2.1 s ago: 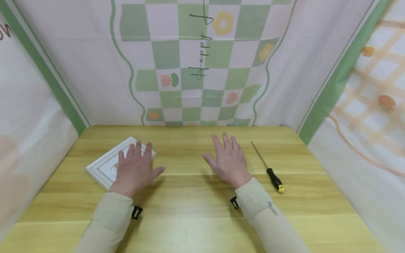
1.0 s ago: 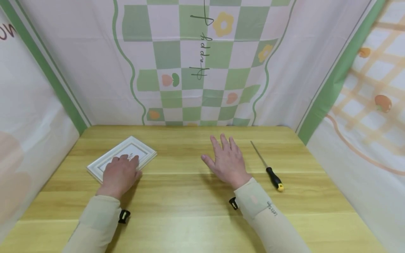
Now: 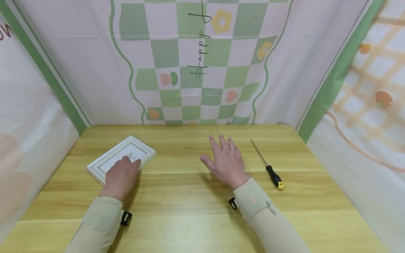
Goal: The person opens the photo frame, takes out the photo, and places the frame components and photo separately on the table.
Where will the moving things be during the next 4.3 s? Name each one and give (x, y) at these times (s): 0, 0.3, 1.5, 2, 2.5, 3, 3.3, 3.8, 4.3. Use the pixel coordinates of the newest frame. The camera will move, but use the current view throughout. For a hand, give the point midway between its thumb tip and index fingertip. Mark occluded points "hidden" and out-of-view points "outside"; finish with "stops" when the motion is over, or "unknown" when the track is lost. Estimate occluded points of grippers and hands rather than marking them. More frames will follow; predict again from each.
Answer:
white photo frame: (121, 160) (122, 161) (135, 164) (141, 166) (145, 166) (150, 168) (153, 168) (159, 170) (160, 170)
left hand: (145, 167) (144, 169) (159, 171) (167, 173) (172, 175) (178, 179) (183, 180) (191, 183) (194, 182)

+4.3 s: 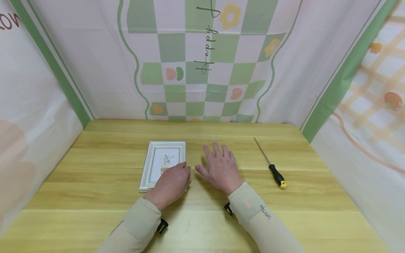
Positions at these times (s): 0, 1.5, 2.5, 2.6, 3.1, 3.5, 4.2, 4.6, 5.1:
white photo frame: (164, 165) (166, 165) (180, 166) (181, 166) (186, 167) (188, 168) stops
left hand: (197, 178) (156, 172) (172, 174) (173, 174) (176, 175) (179, 175) (181, 175) stops
right hand: (209, 155) (205, 158) (205, 159) (206, 160) (209, 168) (210, 172) (218, 174) (220, 172) (221, 165)

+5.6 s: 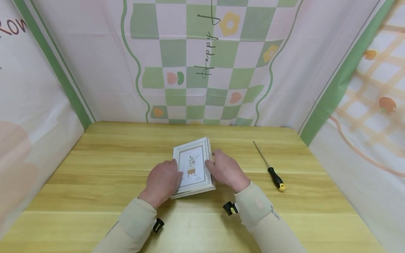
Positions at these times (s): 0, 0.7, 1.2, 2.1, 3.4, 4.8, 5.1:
white photo frame: (192, 167) (189, 161) (189, 161) (188, 157) (178, 161) (185, 163) (186, 164)
left hand: (188, 171) (213, 176) (213, 177) (198, 165) (183, 160) (179, 153) (179, 153)
right hand: (219, 156) (212, 153) (213, 150) (207, 152) (207, 161) (208, 171) (210, 169)

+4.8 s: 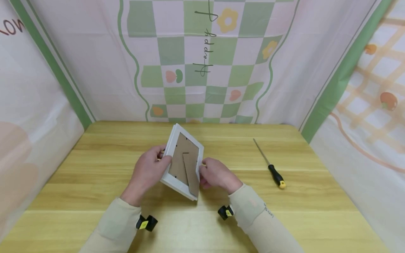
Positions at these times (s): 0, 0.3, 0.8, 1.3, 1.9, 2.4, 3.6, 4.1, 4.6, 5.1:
white photo frame: (184, 162) (185, 162) (189, 166) (192, 169) (192, 172) stops
left hand: (178, 151) (178, 151) (181, 158) (183, 165) (183, 176) (182, 178) (190, 182) stops
right hand: (208, 169) (210, 167) (216, 170) (219, 173) (220, 171) (221, 172) (224, 170) (223, 170) (235, 159) (264, 155)

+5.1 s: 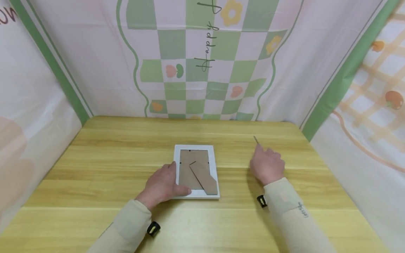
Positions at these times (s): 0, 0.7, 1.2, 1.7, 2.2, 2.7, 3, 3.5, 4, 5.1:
black and yellow screwdriver: (258, 143) (269, 161) (270, 163) (270, 164) (267, 161) (254, 154) (242, 155) (231, 159) (226, 168) (217, 174)
right hand: (265, 154) (278, 166) (280, 169) (279, 169) (275, 162) (260, 153) (247, 154) (236, 158) (231, 167) (224, 173)

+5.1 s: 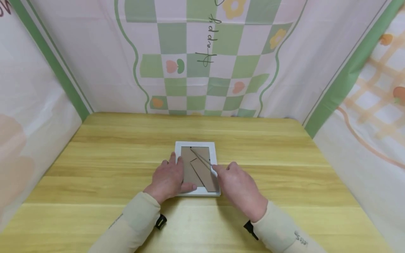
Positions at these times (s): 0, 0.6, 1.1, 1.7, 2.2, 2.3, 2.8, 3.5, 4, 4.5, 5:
black and yellow screwdriver: (218, 172) (216, 175) (219, 168) (226, 154) (226, 160) (226, 162) (222, 162) (222, 161) (220, 161) (221, 158) (223, 150)
right hand: (225, 171) (223, 172) (228, 167) (229, 155) (233, 159) (232, 161) (230, 162) (231, 162) (233, 161) (229, 159) (229, 152)

